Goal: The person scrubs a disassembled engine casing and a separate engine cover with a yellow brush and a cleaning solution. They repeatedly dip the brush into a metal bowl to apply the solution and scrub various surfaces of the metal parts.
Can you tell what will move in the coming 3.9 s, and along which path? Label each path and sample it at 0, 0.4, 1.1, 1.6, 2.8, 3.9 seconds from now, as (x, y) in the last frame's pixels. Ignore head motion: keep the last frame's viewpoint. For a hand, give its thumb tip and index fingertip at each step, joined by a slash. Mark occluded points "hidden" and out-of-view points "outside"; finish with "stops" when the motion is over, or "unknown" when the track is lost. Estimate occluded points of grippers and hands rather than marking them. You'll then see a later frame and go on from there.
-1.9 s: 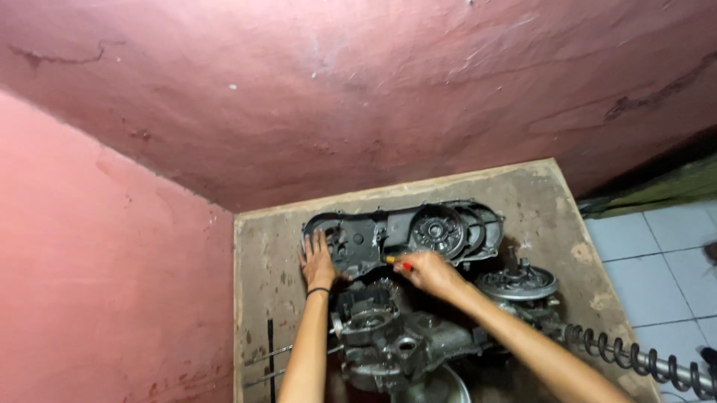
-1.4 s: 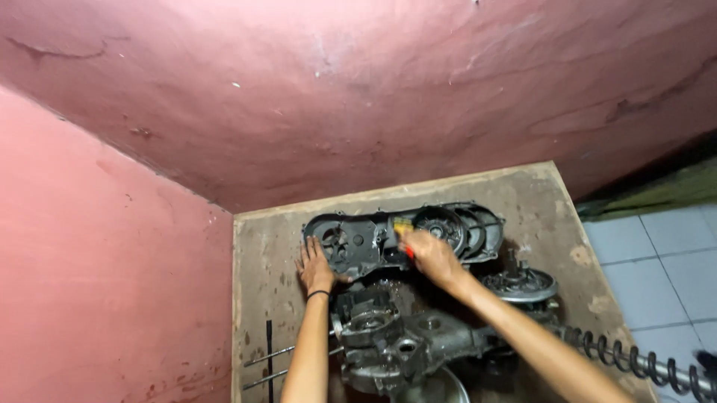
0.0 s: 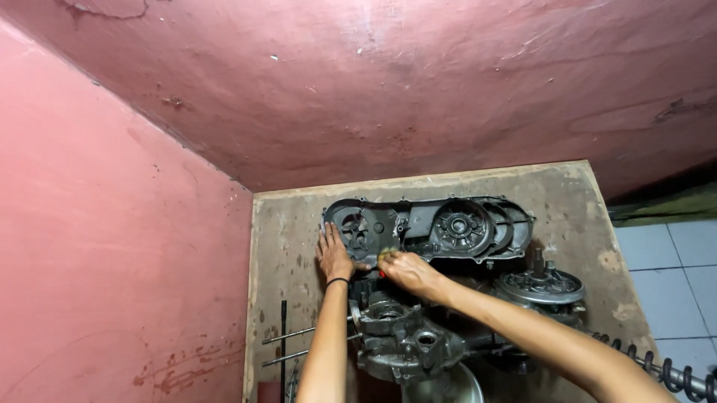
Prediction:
yellow brush with red handle tip: (385, 260) (387, 232) (388, 242) (381, 223) (378, 214) (370, 214)
right hand: (390, 264)/(385, 258) (388, 251)/(384, 244) (388, 265)/(384, 258) (388, 248)/(379, 239) (376, 216)/(380, 214) (375, 227)/(365, 221)

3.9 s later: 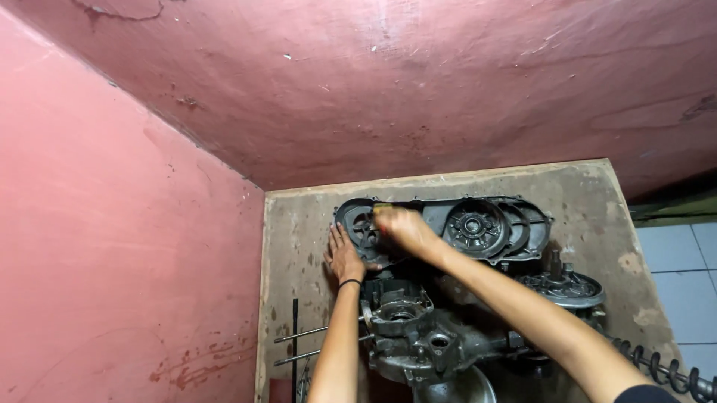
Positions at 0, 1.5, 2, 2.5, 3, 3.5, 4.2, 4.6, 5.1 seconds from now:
yellow brush with red handle tip: (382, 212) (411, 256) (462, 240) (551, 272) (462, 392) (477, 389) (496, 377) (480, 357) (515, 373)
round metal bowl: (456, 391) (456, 391) (456, 391) (456, 391) (456, 391) (457, 377) (459, 369) (458, 365) (469, 378)
left hand: (381, 270)/(337, 223) (403, 225)/(398, 204) (434, 279)/(420, 261) (412, 330)/(397, 304) (414, 388)/(390, 373) (418, 380)/(408, 371) (417, 377)/(410, 361) (427, 397)/(416, 385) (415, 382)/(397, 376)
right hand: (387, 225)/(377, 219) (410, 264)/(406, 255) (471, 260)/(456, 242) (586, 278)/(572, 269) (464, 402)/(458, 380) (474, 399)/(472, 387) (498, 375)/(496, 369) (470, 354)/(472, 346) (559, 375)/(540, 369)

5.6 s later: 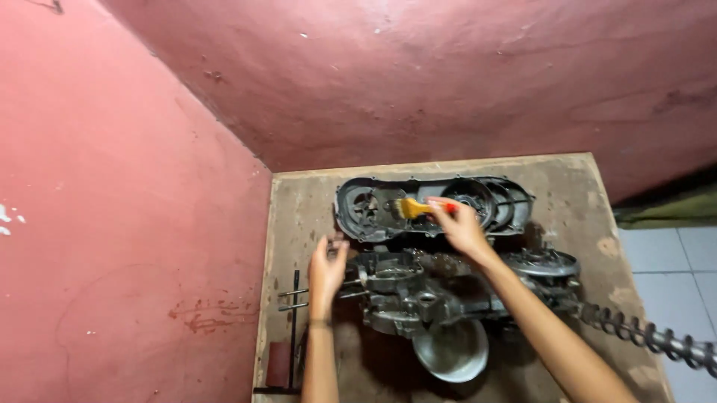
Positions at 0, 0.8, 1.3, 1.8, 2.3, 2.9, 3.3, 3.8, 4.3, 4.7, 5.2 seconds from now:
yellow brush with red handle tip: (420, 208) (373, 215) (352, 188) (376, 206) (348, 200) (346, 211) (355, 215) (365, 200) (381, 237) (356, 183) (363, 210)
left hand: (346, 243)/(340, 237) (339, 223)/(337, 214) (338, 218)/(336, 213) (336, 223)/(335, 215) (339, 223)/(336, 217) (328, 225)/(337, 225) (333, 231)/(339, 220) (336, 228)/(337, 221) (334, 231)/(337, 222) (332, 233)/(337, 224) (329, 225)/(335, 222)
right hand: (431, 204)/(426, 200) (373, 223)/(368, 218) (353, 201)/(348, 192) (373, 212)/(374, 214) (349, 208)/(348, 201) (357, 222)/(349, 217) (348, 213)/(349, 210) (370, 224)/(362, 216) (372, 247)/(370, 241) (351, 179)/(351, 181) (357, 217)/(360, 218)

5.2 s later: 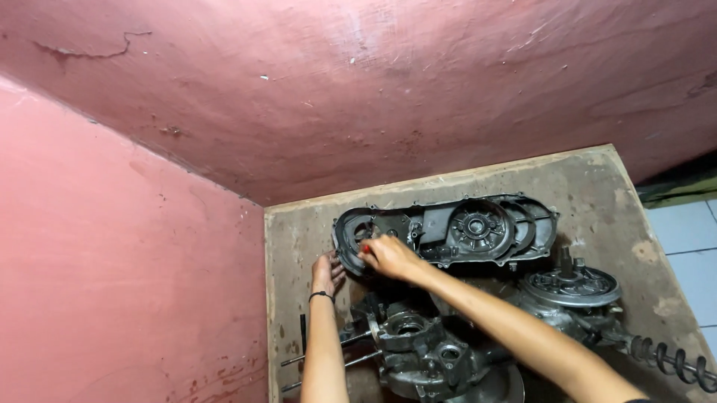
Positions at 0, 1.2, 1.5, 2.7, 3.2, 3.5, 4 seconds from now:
yellow brush with red handle tip: (365, 245) (354, 250) (381, 240) (383, 225) (397, 230) (400, 236) (390, 242)
left hand: (330, 254)/(337, 248) (343, 254)/(342, 246) (348, 248)/(341, 239) (347, 257)/(339, 244) (343, 260)/(334, 245) stops
right hand: (360, 255)/(363, 253) (363, 264)/(349, 257) (389, 247)/(379, 241) (391, 240)/(381, 233) (397, 254)/(390, 247) (401, 256)/(388, 248) (397, 266)/(386, 261)

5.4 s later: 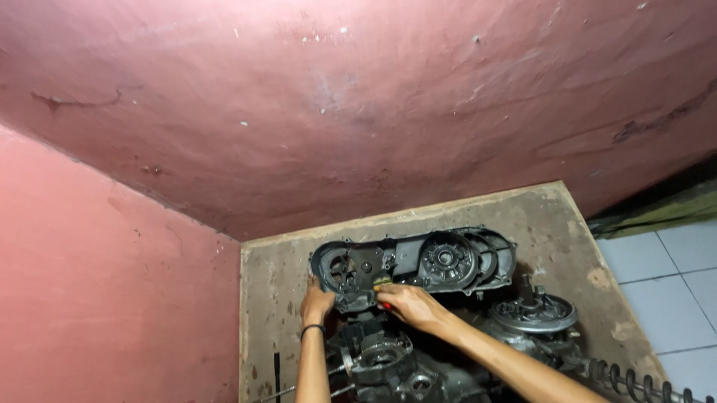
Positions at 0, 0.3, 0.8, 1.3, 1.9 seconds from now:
yellow brush with red handle tip: (382, 289) (394, 294) (432, 265) (455, 254) (448, 286)
left hand: (333, 292)/(312, 273) (329, 294)/(314, 275) (338, 290)/(318, 277) (400, 281)/(387, 259) (405, 286)/(391, 260)
right hand: (381, 306)/(380, 298) (397, 304)/(393, 294) (450, 260)/(444, 258) (469, 252)/(467, 250) (464, 288)/(460, 281)

